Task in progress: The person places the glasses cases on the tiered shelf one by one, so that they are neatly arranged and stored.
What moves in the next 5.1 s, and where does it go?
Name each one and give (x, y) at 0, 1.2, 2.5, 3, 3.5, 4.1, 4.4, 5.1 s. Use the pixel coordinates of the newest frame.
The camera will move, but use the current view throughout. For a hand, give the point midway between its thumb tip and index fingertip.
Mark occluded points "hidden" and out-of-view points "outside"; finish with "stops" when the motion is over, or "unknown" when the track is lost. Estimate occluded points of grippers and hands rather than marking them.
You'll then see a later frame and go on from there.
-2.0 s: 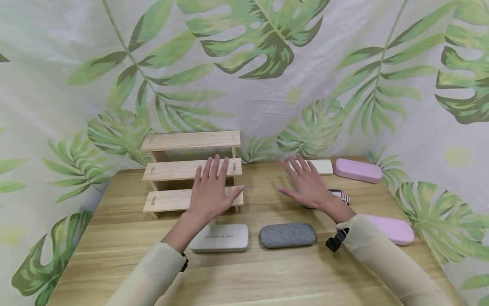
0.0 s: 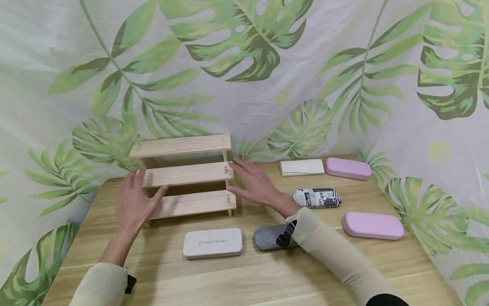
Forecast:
wooden three-tier shelf: (183, 175) (184, 176) (192, 177) (199, 177) (210, 177) (224, 174) (231, 173) (241, 170)
left hand: (148, 176) (146, 180) (152, 183) (159, 184) (168, 182) (184, 180) (191, 180) (201, 177)
right hand: (220, 175) (216, 175) (224, 175) (230, 175) (241, 174) (254, 172) (260, 171) (269, 169)

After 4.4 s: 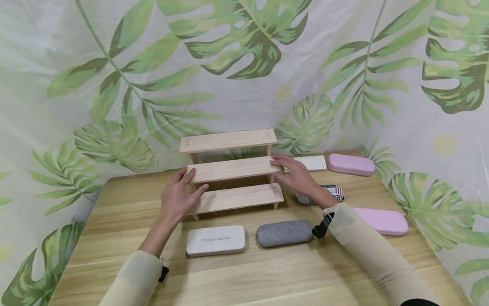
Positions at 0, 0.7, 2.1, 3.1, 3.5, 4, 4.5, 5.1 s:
wooden three-tier shelf: (233, 170) (243, 167) stops
left hand: (193, 178) (204, 175) (202, 174) (193, 182) (189, 189) (192, 200) (195, 203) (196, 204)
right hand: (262, 168) (272, 166) (270, 165) (273, 170) (266, 180) (250, 198) (237, 217) (221, 233)

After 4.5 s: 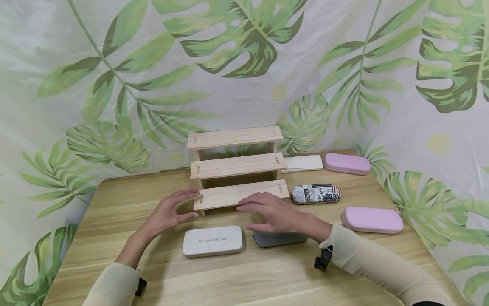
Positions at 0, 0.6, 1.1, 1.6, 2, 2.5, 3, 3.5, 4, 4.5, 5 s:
white glasses case with lettering: (212, 241) (212, 241) (212, 241) (212, 241) (213, 242) (212, 242) (214, 243) (216, 234) (221, 218) (220, 202) (220, 183)
right hand: (234, 217) (218, 234) (213, 239) (209, 242) (205, 242) (204, 240) (206, 239) (211, 231) (217, 217) (217, 201) (216, 183)

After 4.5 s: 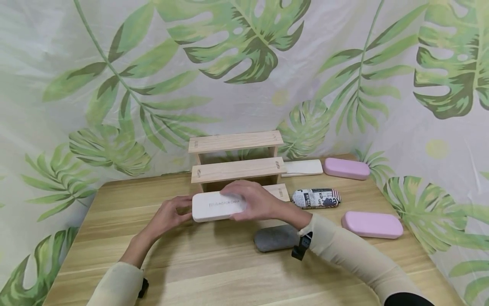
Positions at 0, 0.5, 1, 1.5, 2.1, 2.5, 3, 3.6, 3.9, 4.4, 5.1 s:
white glasses case with lettering: (221, 206) (221, 187) (218, 173) (217, 162) (216, 153) (215, 149) (213, 146) (209, 142) (208, 141) stops
right hand: (217, 205) (217, 187) (215, 173) (214, 163) (212, 154) (210, 149) (208, 147) (202, 142) (202, 141) stops

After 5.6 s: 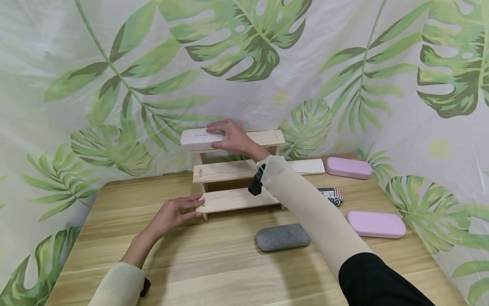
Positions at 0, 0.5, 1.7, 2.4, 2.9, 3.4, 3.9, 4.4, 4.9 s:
right hand: (200, 138) (201, 137) (212, 148) (224, 169) (233, 181) (245, 194) (254, 207) (261, 222) (265, 230)

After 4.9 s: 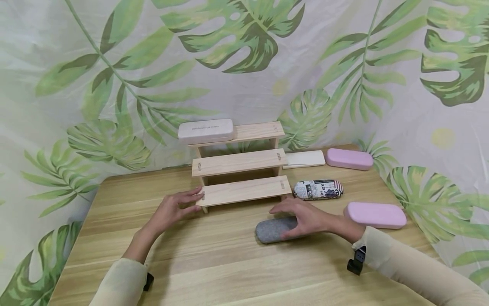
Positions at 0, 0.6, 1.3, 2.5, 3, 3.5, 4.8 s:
gray felt glasses case: (283, 229) (283, 229) (283, 229) (281, 215) (280, 204) (280, 188) (273, 151)
right hand: (266, 223) (269, 227) (269, 229) (268, 215) (268, 204) (268, 188) (262, 151)

